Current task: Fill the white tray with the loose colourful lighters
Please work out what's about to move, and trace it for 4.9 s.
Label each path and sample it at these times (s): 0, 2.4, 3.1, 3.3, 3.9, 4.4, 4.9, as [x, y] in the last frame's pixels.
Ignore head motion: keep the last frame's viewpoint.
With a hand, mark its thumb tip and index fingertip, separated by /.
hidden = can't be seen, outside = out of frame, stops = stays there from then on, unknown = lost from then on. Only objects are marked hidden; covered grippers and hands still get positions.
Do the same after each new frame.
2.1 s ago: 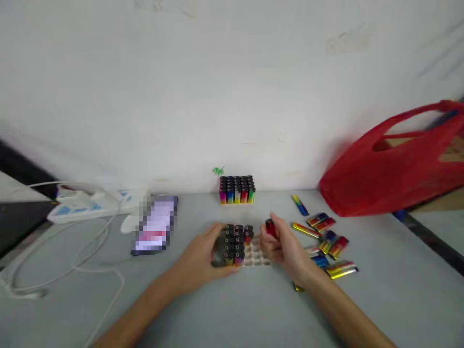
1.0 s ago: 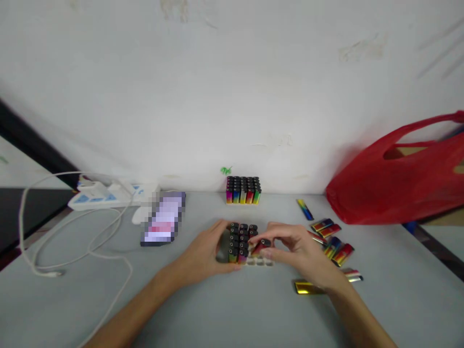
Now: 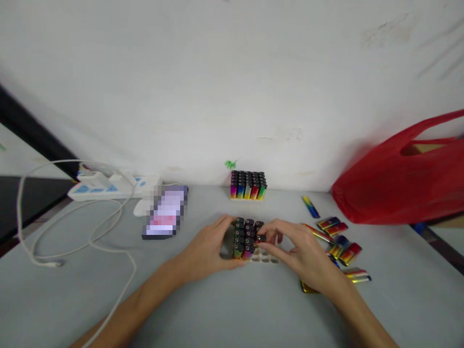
red and yellow lighter: [350, 253] [381, 291] [328, 206] [321, 208] [282, 208] [273, 210] [287, 214]
blue and yellow lighter: [310, 206] [310, 206] [303, 202] [300, 204] [298, 206] [294, 208] [294, 208]
blue and yellow lighter: hidden [320, 215] [311, 210] [306, 212] [304, 214] [301, 219] [301, 219]
right hand: [259, 245]/[257, 238] [363, 272]/[361, 266] [315, 201]/[316, 202] [305, 205]/[303, 206] [280, 206]/[272, 205] [267, 208]/[261, 212] [286, 196]/[273, 212]

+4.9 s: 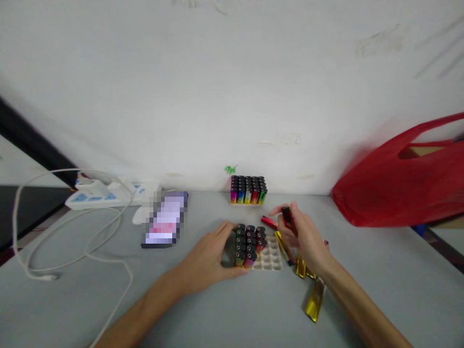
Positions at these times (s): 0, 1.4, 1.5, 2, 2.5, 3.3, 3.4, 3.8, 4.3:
red and yellow lighter: [289, 220] [286, 224] [285, 226] [283, 229] [284, 232] [275, 240] [267, 250] [259, 250] [257, 250]
right hand: [287, 201]/[275, 217] [281, 215]/[291, 240] [280, 214]/[289, 240] [278, 213]/[285, 242] [276, 219]/[285, 244] [267, 235]/[264, 241] [262, 248]/[257, 246] [256, 256]/[252, 249] [256, 255]/[251, 249]

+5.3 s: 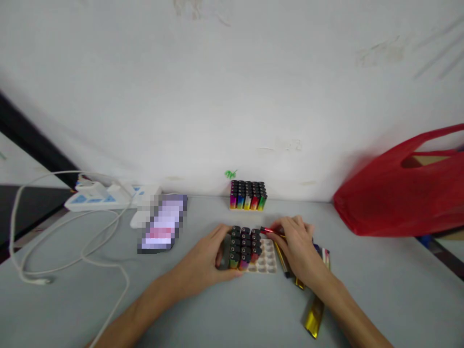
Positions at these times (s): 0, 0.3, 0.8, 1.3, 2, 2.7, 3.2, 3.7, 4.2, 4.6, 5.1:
red and yellow lighter: [273, 232] [278, 222] [282, 230] [284, 235] [286, 236] [290, 232] [287, 231] [285, 232] [273, 246] [268, 269] [257, 265]
left hand: [243, 273]/[239, 242] [244, 273]/[239, 243] [243, 274]/[239, 243] [244, 273]/[239, 241] [244, 273]/[239, 243] [246, 272]/[241, 238] [242, 269]/[236, 231] [242, 268]/[236, 231] [243, 269]/[238, 232] stops
right hand: [268, 231]/[271, 233] [274, 221]/[270, 224] [275, 221]/[272, 235] [277, 222]/[289, 251] [278, 227]/[289, 250] [286, 216]/[293, 246] [285, 220]/[291, 248] [282, 218]/[280, 243] [272, 243]/[267, 243] [263, 270]/[263, 265] [257, 270]/[255, 264]

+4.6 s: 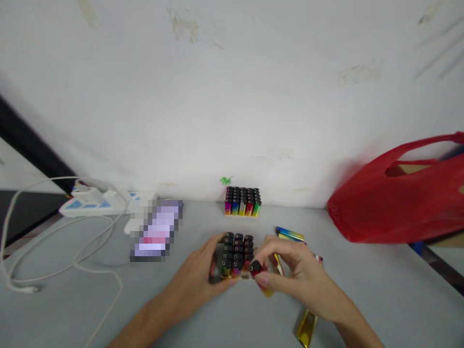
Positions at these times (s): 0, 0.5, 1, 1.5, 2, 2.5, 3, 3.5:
red and yellow lighter: [260, 276] [251, 273] [248, 269] stops
blue and yellow lighter: [290, 233] [290, 233] [289, 232] [288, 231] [294, 222] [296, 222] [281, 241] [278, 239]
right hand: [253, 277]/[254, 272] [249, 278]/[247, 271] [257, 253]/[254, 246] [289, 230]/[290, 230] [291, 222]/[291, 222] [295, 213]/[283, 217] [276, 227]/[285, 257] [274, 226]/[279, 255]

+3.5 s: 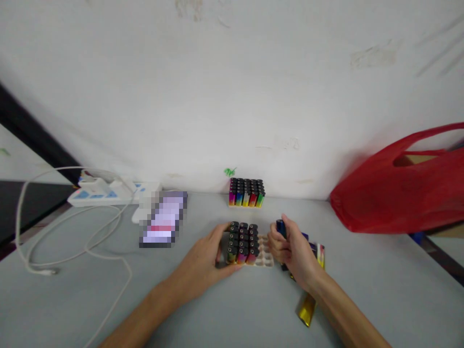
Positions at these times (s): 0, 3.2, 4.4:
blue and yellow lighter: [281, 228] [277, 236] [263, 228]
right hand: [278, 215]/[282, 243] [274, 227]/[271, 244] [265, 230]/[262, 225]

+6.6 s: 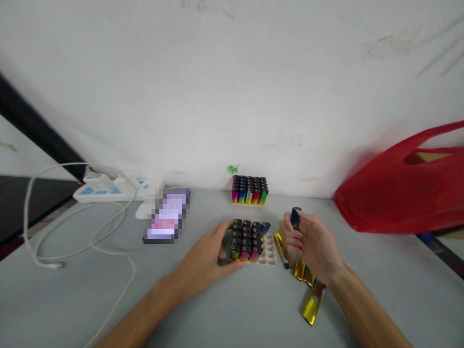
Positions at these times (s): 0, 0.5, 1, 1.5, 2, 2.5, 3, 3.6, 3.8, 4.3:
blue and yellow lighter: [295, 218] [291, 229] [292, 226] [289, 228] [288, 226] [270, 238] [265, 233] stops
right hand: [291, 215]/[293, 228] [285, 218]/[295, 243] [288, 210]/[295, 241] [284, 217]/[293, 242] [286, 211]/[281, 233] [267, 234]/[261, 231] [268, 237]/[264, 230] [272, 235]/[265, 230] [276, 227]/[269, 218] [303, 244]/[307, 239]

